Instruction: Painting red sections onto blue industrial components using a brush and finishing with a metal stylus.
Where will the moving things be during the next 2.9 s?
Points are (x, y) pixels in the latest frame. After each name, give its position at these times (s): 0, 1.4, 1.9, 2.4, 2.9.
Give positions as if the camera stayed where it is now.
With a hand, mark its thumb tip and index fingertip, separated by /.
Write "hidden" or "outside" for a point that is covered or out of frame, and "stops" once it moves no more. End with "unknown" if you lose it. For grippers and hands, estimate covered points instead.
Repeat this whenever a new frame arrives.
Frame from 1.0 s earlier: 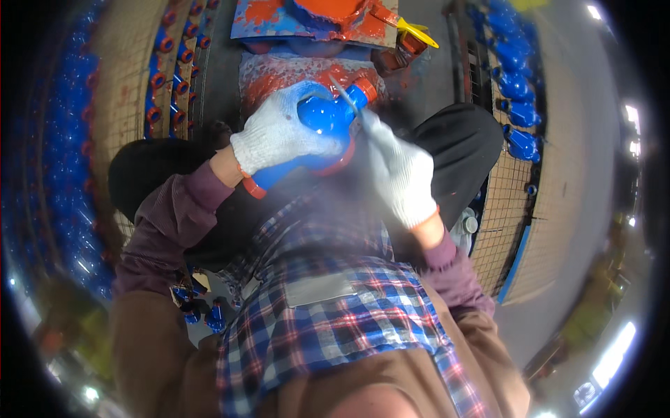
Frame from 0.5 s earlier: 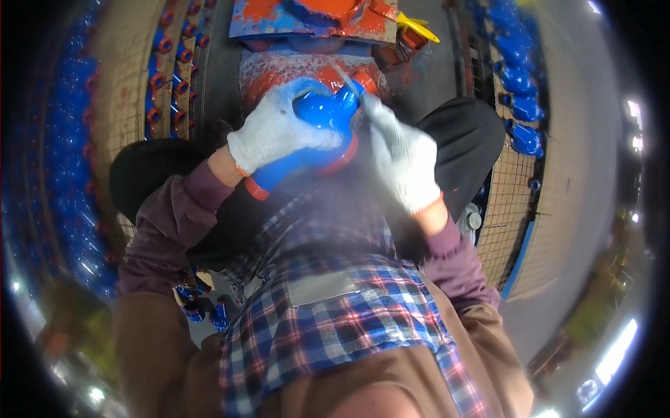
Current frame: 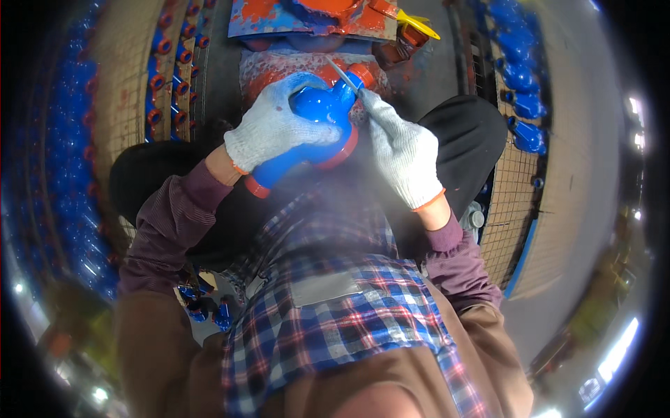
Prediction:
blue valve body with red rims: (314, 125) (330, 100) (313, 91) (203, 81) (116, 335)
thin metal stylus: (345, 79) (437, 58) (406, 22) (425, 39) hidden
left hand: (331, 136)/(326, 97) (346, 130)/(329, 57) (334, 119)/(309, 52) (180, 66)/(184, 44) (104, 371)/(85, 326)
right hand: (375, 132)/(367, 104) (374, 86)/(411, 86) (341, 58)/(392, 56) (383, 72)/(407, 64) (252, 65)/(260, 27)

